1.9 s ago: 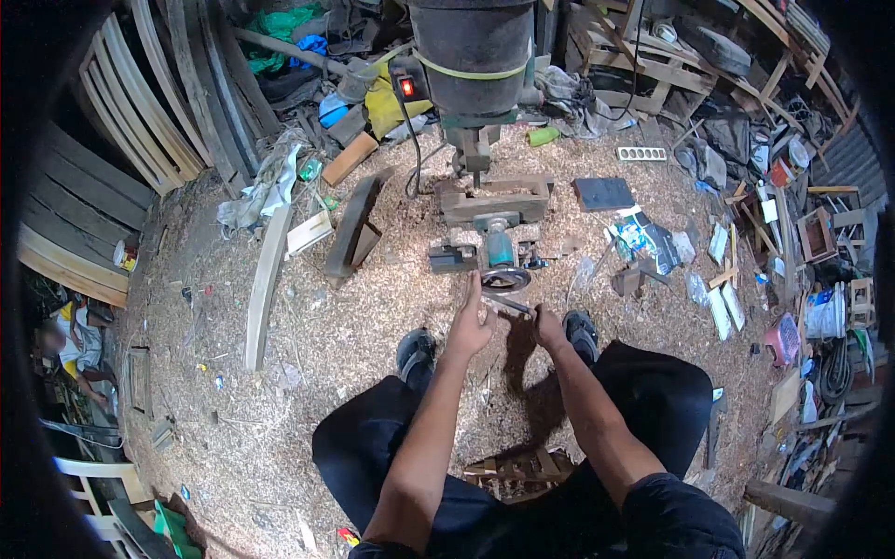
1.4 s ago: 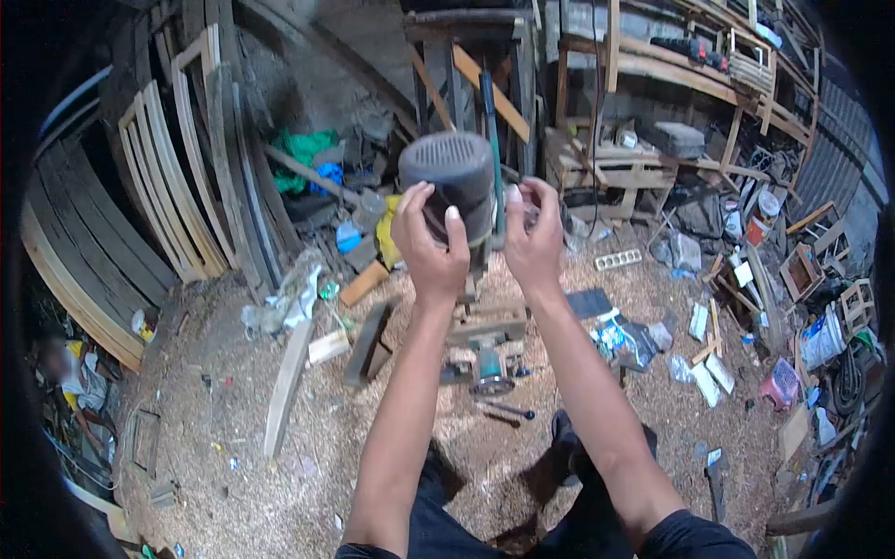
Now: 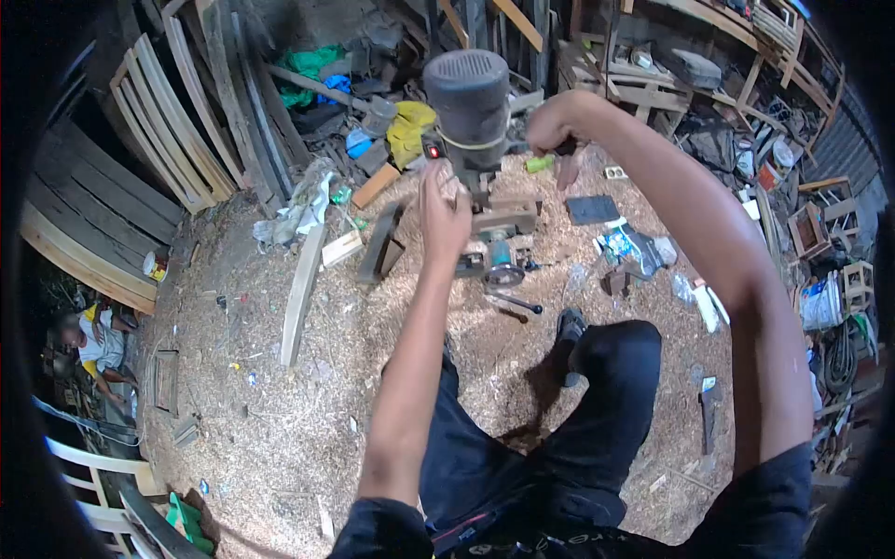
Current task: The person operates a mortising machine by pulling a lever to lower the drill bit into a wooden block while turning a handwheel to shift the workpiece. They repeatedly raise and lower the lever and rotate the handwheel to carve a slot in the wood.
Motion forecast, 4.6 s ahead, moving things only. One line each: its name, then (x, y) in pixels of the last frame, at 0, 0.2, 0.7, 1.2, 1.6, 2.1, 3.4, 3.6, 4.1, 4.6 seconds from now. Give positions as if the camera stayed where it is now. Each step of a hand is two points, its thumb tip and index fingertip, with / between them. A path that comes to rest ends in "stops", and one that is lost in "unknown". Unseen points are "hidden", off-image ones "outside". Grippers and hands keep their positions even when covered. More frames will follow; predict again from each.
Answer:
teal feed lever with black grip: (538, 145) (534, 150) (520, 212) (522, 216) (522, 216) (525, 188) (506, 29) (507, 87) stops
gray mortiser motor head: (467, 112) (475, 109) (481, 127) (476, 129) (475, 131) (470, 116) (472, 93) stops
left hand: (461, 194)/(440, 164) (442, 228)/(427, 206) (491, 270)/(483, 254) (504, 272)/(496, 258) (506, 269)/(499, 254) (466, 226)/(456, 208) (450, 44)/(439, 33) (444, 55)/(426, 43) (494, 273)/(485, 256) (504, 283)/(488, 259)
right hand: (537, 151)/(547, 158) (532, 160)/(538, 172) (522, 268)/(535, 274) (521, 270)/(530, 278) (521, 267)/(528, 277) (536, 211)/(543, 206) (509, 38)/(509, 43) (511, 53)/(509, 51) (538, 289)/(550, 288) (524, 302)/(537, 308)

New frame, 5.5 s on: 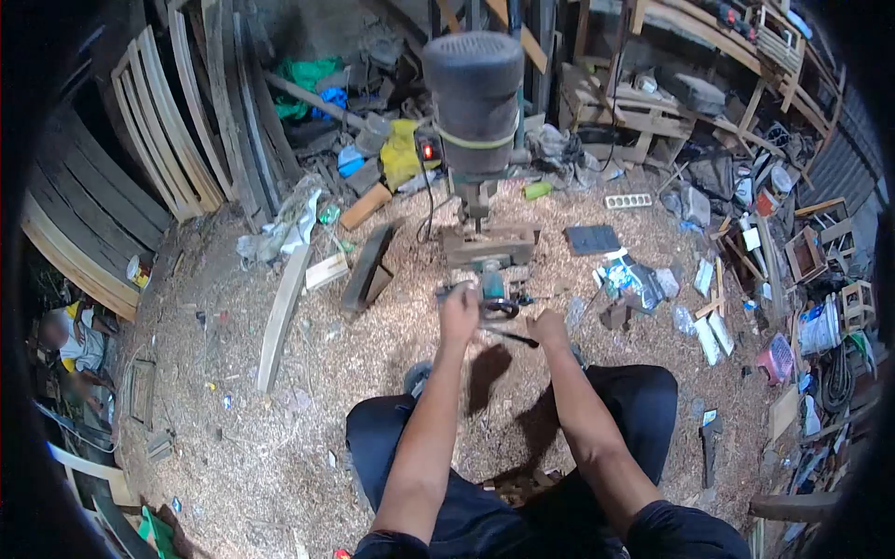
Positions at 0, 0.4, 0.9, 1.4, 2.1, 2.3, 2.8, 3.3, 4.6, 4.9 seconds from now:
teal feed lever with black grip: (519, 67) (519, 67) (527, 50) (548, 156) (530, 240) (526, 248) (521, 249) (520, 249) (534, 52) (526, 80)
gray mortiser motor head: (474, 106) (474, 106) (488, 109) (473, 119) (478, 136) (478, 143) (465, 146) (462, 149) (472, 102) (471, 105)
left hand: (474, 288)/(473, 283) (464, 37)/(452, 28) (473, 44)/(475, 29) (475, 145)/(444, 115) (481, 296)/(474, 282) (485, 302)/(476, 288) (495, 309)/(485, 294) (498, 310)/(484, 293) (465, 92)/(429, 67) (460, 98)/(424, 75)
right hand: (526, 317)/(541, 321) (549, 50)/(546, 64) outside (589, 139)/(566, 148) (532, 302)/(542, 297) (526, 310)/(538, 301) (526, 311)/(535, 299) (525, 311)/(531, 300) (528, 9)/(525, 11) (537, 27)/(520, 46)

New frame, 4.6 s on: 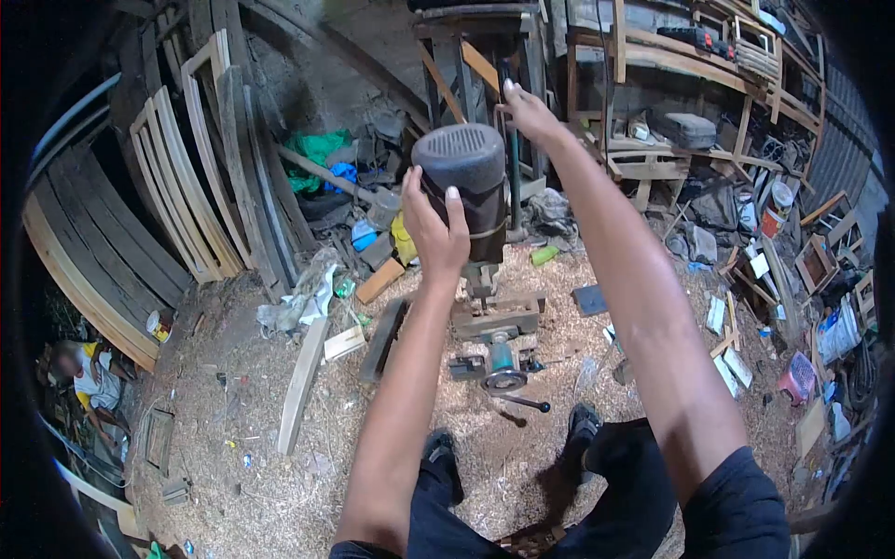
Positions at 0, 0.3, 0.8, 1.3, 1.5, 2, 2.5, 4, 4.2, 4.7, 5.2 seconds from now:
teal feed lever with black grip: (512, 140) (506, 171) (506, 171) (506, 171) (506, 171) (506, 171) (506, 171) (542, 267) (534, 283) (530, 320) (528, 318)
gray mortiser motor head: (464, 189) (465, 190) (465, 190) (465, 190) (465, 190) (465, 190) (465, 190) (467, 209) (469, 214) (480, 220) (474, 229)
left hand: (450, 191)/(416, 168) (447, 195)/(414, 174) (469, 329)/(453, 310) (497, 390)/(481, 371) (496, 389)/(479, 371) (481, 377)/(479, 368) (448, 221)/(434, 206) (488, 352)/(472, 326) (496, 377)/(485, 361) (495, 389)/(476, 365) (505, 385)/(483, 365)
right hand: (507, 88)/(506, 89) (518, 105)/(507, 123) (541, 269)/(545, 269) (521, 401)/(533, 408) (519, 403)/(534, 406) (519, 387)/(533, 388) (556, 226)/(561, 237) (539, 278)/(541, 287) (539, 314)/(546, 321) (528, 380)/(539, 386) (534, 374)/(535, 379)

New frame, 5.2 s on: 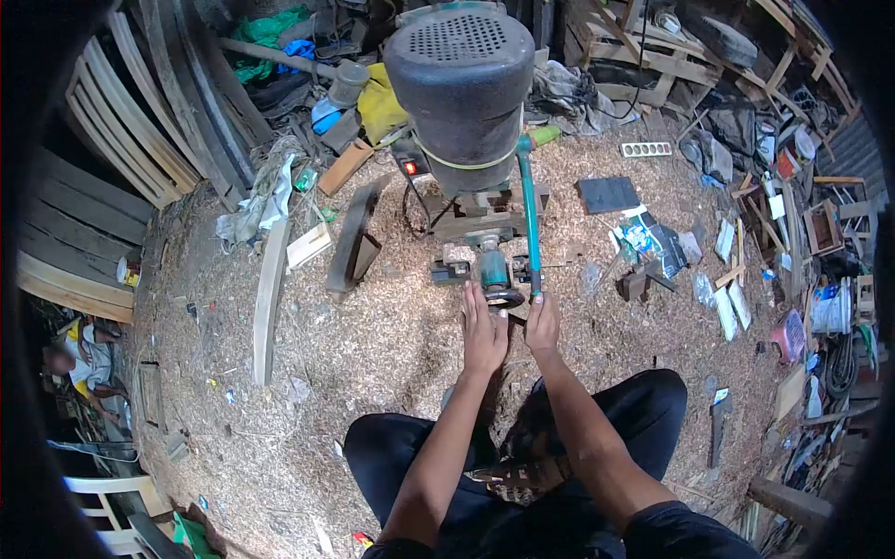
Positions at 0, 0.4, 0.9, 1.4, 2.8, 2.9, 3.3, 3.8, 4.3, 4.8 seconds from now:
teal feed lever with black grip: (531, 219) (529, 219) (553, 212) (568, 30) outside stops
metal crank handle with black knob: (516, 320) (516, 320) (516, 320) (516, 320) (508, 320) (507, 318) (498, 323) stops
gray mortiser motor head: (461, 101) (454, 99) (459, 81) (460, 40) stops
round metal handwheel: (502, 298) (504, 299) (506, 338) (506, 338) (506, 313) (505, 313) (497, 309) (495, 307) stops
left hand: (503, 313)/(474, 285) (507, 312)/(476, 285) (482, 300)/(475, 274) (472, 97)/(431, 45) (486, 322)/(476, 292) (485, 321)/(475, 291) (479, 319)/(469, 292) (475, 318)/(468, 295) (447, 299)/(453, 296) outside
right hand: (538, 297)/(537, 301) (536, 294)/(535, 299) (586, 305)/(567, 311) outside (512, 324)/(530, 328) (512, 325)/(532, 328) (505, 328)/(517, 329) (504, 329)/(515, 327) (504, 332)/(529, 318) outside

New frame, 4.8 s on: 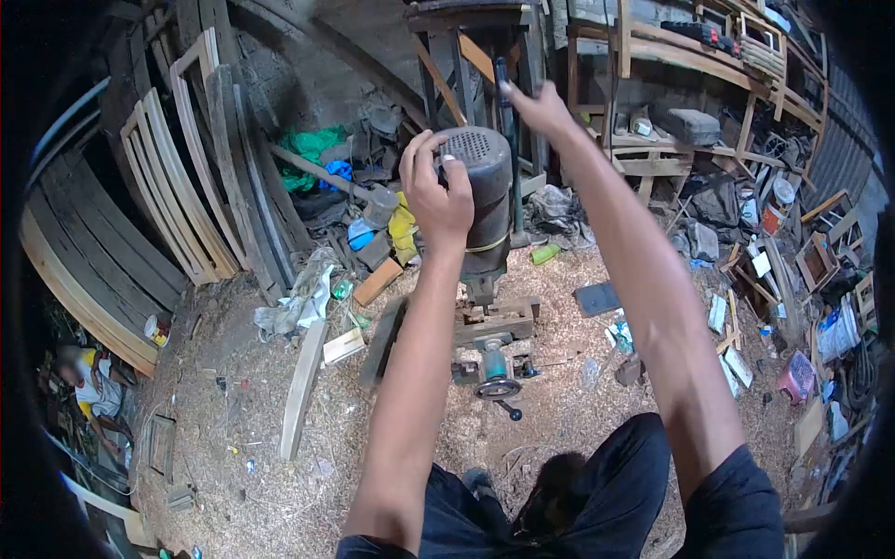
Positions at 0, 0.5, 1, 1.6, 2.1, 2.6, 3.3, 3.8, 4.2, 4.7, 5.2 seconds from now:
teal feed lever with black grip: (510, 133) (524, 145) (552, 277) (539, 302) (535, 327) (533, 328) (531, 327) (532, 322) (536, 323) (541, 303) (537, 179)
gray mortiser motor head: (474, 196) (477, 198) (473, 218) (472, 223) (475, 226) (473, 232) (468, 237) (478, 231) (475, 226) (468, 232) (468, 212)
left hand: (449, 155)/(441, 138) (444, 164)/(444, 149) (456, 217)/(437, 185) (480, 362)/(479, 353) (498, 407)/(479, 377) (500, 404)/(480, 378) (505, 405)/(480, 378) (505, 409)/(479, 378) (501, 407)/(480, 377) (479, 383)/(470, 359) (450, 258)/(420, 218)
right hand: (502, 86)/(539, 90) (525, 59)/(501, 96) (561, 276)/(550, 288) (539, 359)/(552, 349) (535, 391)/(543, 397) (531, 387)/(535, 395) (534, 379)/(533, 387) (533, 377)/(532, 383) (545, 380)/(550, 370) (554, 343)/(553, 351) (537, 151)/(556, 117)

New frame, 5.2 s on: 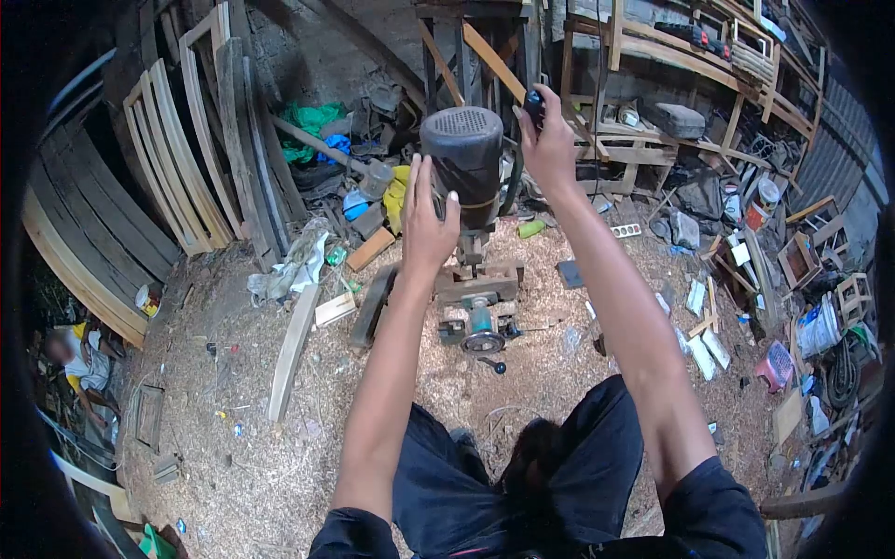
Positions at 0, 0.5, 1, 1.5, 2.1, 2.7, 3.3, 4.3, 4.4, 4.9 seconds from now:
teal feed lever with black grip: (524, 143) (510, 113) (505, 108) (509, 154) (509, 154) (509, 154) (509, 154) (523, 137) (527, 163) (527, 271)
gray mortiser motor head: (466, 165) (469, 163) (469, 161) (465, 166) (465, 166) (465, 166) (465, 166) (476, 164) (477, 168) (465, 183)
left hand: (450, 194)/(428, 160) (461, 145)/(438, 119) (451, 154)/(428, 127) (469, 356)/(461, 333) (463, 350)/(463, 333) (453, 347)/(459, 337) (429, 244)/(423, 231) (457, 123)/(461, 112) (458, 136)/(457, 121) (476, 304)/(470, 286)
right hand: (525, 114)/(541, 89) (505, 76)/(519, 51) (507, 112)/(512, 109) (494, 373)/(501, 364) (473, 366)/(482, 366) (470, 357)/(476, 370) (529, 240)/(531, 250) (536, 54)/(509, 81) (537, 102)/(523, 116) (544, 314)/(543, 288)

